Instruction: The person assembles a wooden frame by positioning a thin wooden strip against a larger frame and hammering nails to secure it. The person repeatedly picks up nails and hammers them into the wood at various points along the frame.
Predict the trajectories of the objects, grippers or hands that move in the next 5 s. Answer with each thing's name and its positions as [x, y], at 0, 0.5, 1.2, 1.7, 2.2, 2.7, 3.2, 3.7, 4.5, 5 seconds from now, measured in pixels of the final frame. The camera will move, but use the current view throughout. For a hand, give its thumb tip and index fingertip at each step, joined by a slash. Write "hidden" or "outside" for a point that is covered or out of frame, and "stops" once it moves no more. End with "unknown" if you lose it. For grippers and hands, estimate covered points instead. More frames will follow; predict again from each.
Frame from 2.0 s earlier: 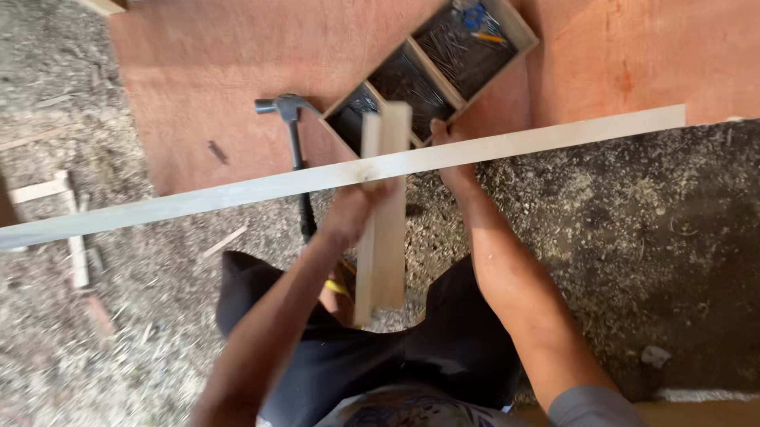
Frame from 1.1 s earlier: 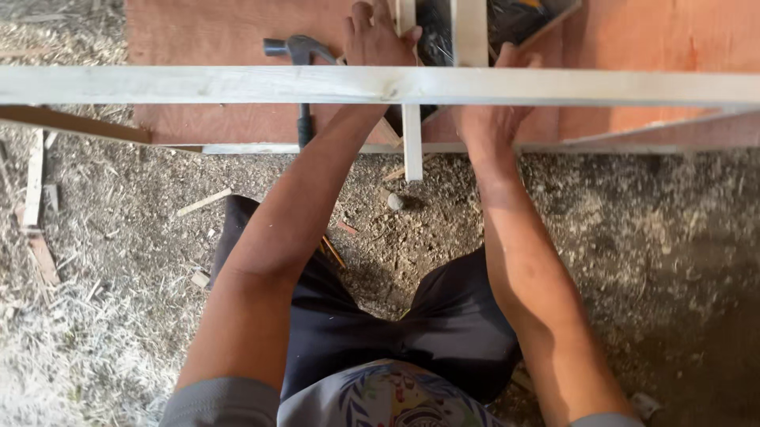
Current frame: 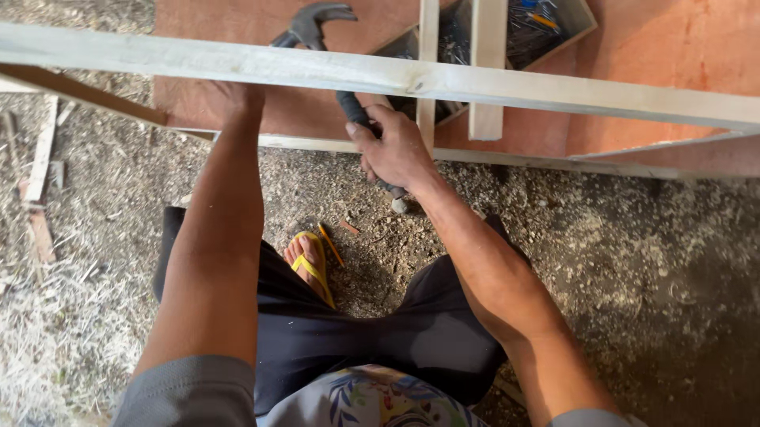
claw hammer with black grip: [349, 104] [370, 78] [533, 101] [574, 210] [647, 238] [690, 274] [666, 265] [643, 251] [647, 252] [634, 255]
steel nail: hidden hidden hidden hidden hidden hidden outside outside outside [732, 147]
left hand: [247, 62]/[229, 53] [281, 57]/[274, 46] [463, 35]/[469, 24] [528, 100]/[532, 98] [620, 197]/[665, 184] [681, 185]/[747, 175] [683, 171]/[743, 164] [690, 166]/[746, 157] [681, 158]/[745, 144] [667, 123]/[669, 139]
right hand: [348, 132]/[353, 129] [370, 115]/[371, 121] [522, 110]/[510, 107] [559, 196]/[548, 209] [565, 215]/[591, 222] [611, 228]/[609, 233] [585, 227]/[589, 230] [574, 222]/[580, 228] [572, 225]/[580, 227] [564, 215]/[583, 216]

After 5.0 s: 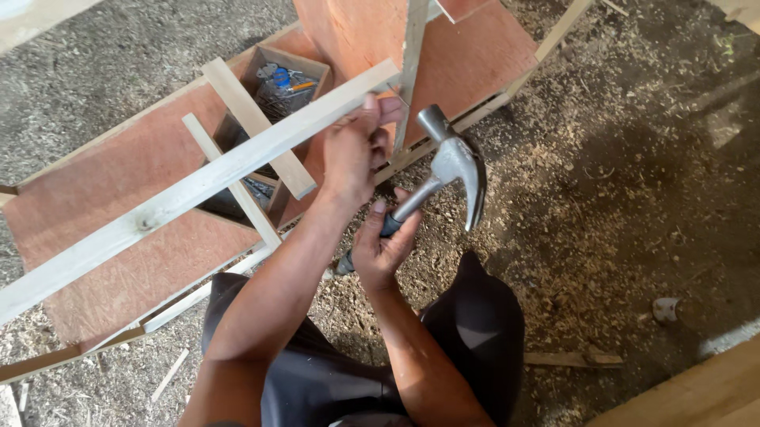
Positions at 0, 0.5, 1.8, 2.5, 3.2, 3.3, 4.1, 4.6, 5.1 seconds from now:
claw hammer with black grip: [410, 205] [423, 206] [421, 223] [411, 209] [389, 208] [396, 210] [436, 224] [405, 217] [420, 185]
wide short wooden strip: [259, 128] [259, 128] [259, 128] [259, 128] [258, 123] [275, 133] [280, 241] [293, 196] [347, 31]
left hand: [375, 104]/[392, 110] [390, 88]/[399, 92] [403, 99]/[406, 92] [398, 108]/[402, 102] [299, 149]/[291, 143] [312, 180]/[293, 167] [254, 296]/[260, 267] [294, 152]/[317, 165] outside/[330, 10]
right hand: [375, 206]/[393, 196] [384, 203]/[395, 205] [383, 210]/[396, 206] [374, 208]/[389, 203] [360, 208]/[373, 201] [366, 210]/[385, 199] [393, 215]/[408, 215] [369, 219]/[382, 217] [375, 189]/[392, 190]

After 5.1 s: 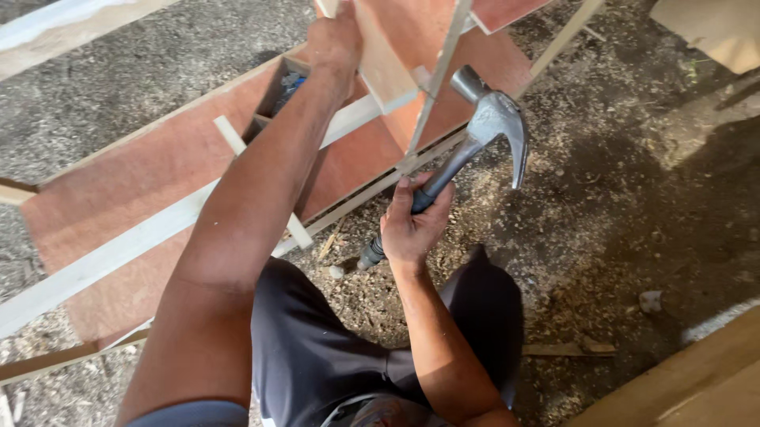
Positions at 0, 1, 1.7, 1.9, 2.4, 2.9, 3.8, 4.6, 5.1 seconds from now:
claw hammer with black grip: [442, 178] [429, 181] [422, 158] [427, 157] [431, 150] [428, 151] [434, 208] [446, 221] [420, 193]
wide short wooden strip: [370, 45] [375, 41] [381, 41] [381, 38] [381, 34] [377, 42] [366, 14] [362, 19] [353, 6]
left hand: outside/[352, 27] [349, 1]/[351, 13] [347, 1]/[348, 10] [350, 3]/[352, 11] outside/[348, 5] [347, 39]/[348, 44] [413, 77]/[407, 70] stops
right hand: [401, 182]/[416, 183] [400, 194]/[407, 188] [416, 170]/[411, 167] [419, 169]/[413, 165] [420, 164]/[413, 167] [420, 166]/[415, 162] [402, 199]/[418, 195] [409, 208]/[422, 205] [396, 199]/[406, 191]

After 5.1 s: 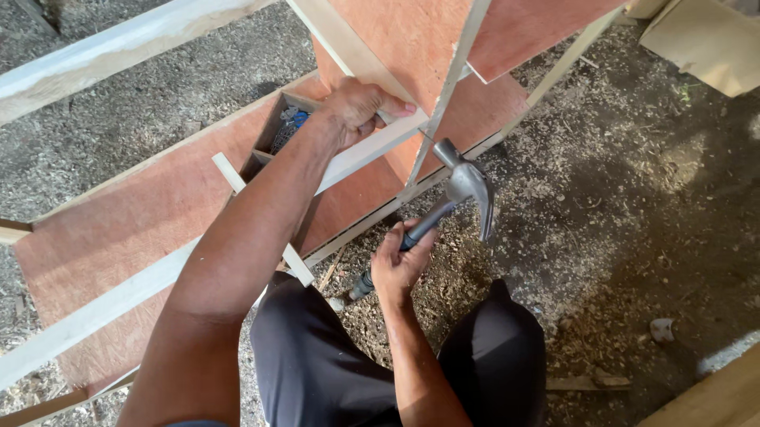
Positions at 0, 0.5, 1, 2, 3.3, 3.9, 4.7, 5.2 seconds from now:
claw hammer with black grip: [420, 228] [436, 244] [447, 259] [424, 238] [402, 218] [450, 256] [397, 217] [399, 219]
right hand: [396, 235]/[407, 226] [401, 239]/[417, 232] [418, 244]/[425, 237] [392, 231]/[402, 227] [388, 228]/[394, 223] [414, 245]/[416, 229] [374, 221]/[380, 218] [376, 219]/[385, 216]

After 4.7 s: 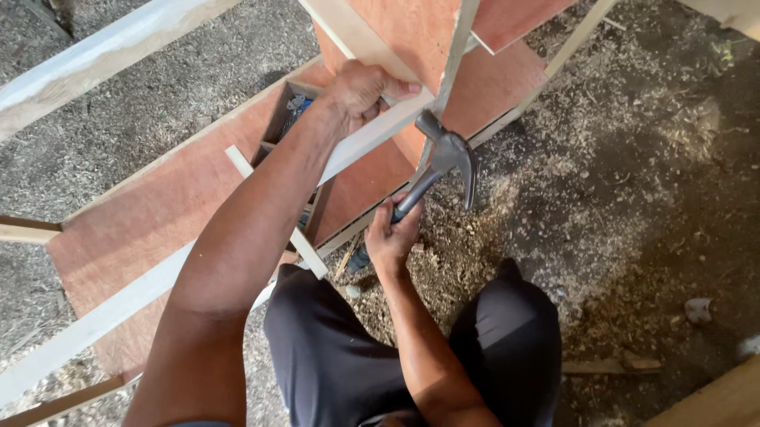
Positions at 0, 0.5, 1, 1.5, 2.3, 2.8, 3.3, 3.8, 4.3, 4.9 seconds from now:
claw hammer with black grip: [411, 199] [413, 202] [426, 205] [413, 205] [394, 182] [385, 153] [370, 133] outside outside outside
wide short wooden strip: [356, 36] [355, 36] [353, 28] [341, 32] stops
steel nail: hidden hidden hidden hidden [308, 124] [318, 165] [303, 154] [283, 12] [305, 38] [317, 34]
left hand: [415, 89]/[412, 85] [415, 87]/[414, 83] [370, 25]/[374, 46] [317, 70]/[316, 40] [317, 112]/[327, 107] [324, 154]/[328, 153] [294, 150]/[300, 145] [279, 9]/[279, 7] [301, 29]/[307, 33] [315, 20]/[322, 37]
right hand: [388, 204]/[393, 202] [389, 202]/[398, 199] [394, 210]/[407, 207] [381, 217]/[392, 212] [357, 207]/[373, 184] [356, 181]/[375, 175] [348, 157]/[373, 149] outside outside outside

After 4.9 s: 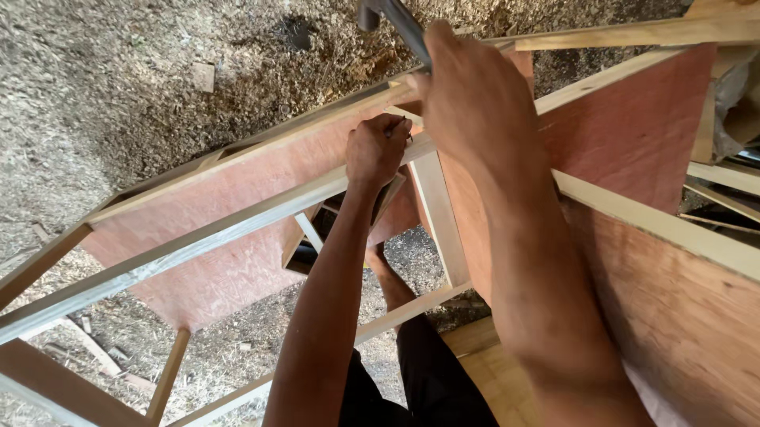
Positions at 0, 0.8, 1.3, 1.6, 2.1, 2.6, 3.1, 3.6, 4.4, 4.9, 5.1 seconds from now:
claw hammer with black grip: [430, 59] [480, 66] [485, 64] [487, 88] [490, 78] [484, 64] [483, 87] [475, 97] [484, 31] [502, 11] [482, 85]
steel nail: [400, 123] [412, 116] [414, 119] stops
left hand: [407, 122]/[403, 124] [416, 113]/[410, 111] [418, 117]/[413, 116] [420, 116]/[415, 115] [421, 117]/[416, 116] [421, 117]/[417, 114] [421, 154]/[411, 164] [428, 131]/[411, 128] [426, 129]/[409, 133] stops
right hand: [420, 86]/[445, 59] [456, 59]/[457, 59] [454, 70]/[461, 65] [460, 84]/[472, 78] [450, 52]/[467, 65] [459, 47]/[463, 48] [464, 74]/[459, 73] [452, 76]/[454, 80] [462, 5]/outside outside [455, 67]/[460, 69]

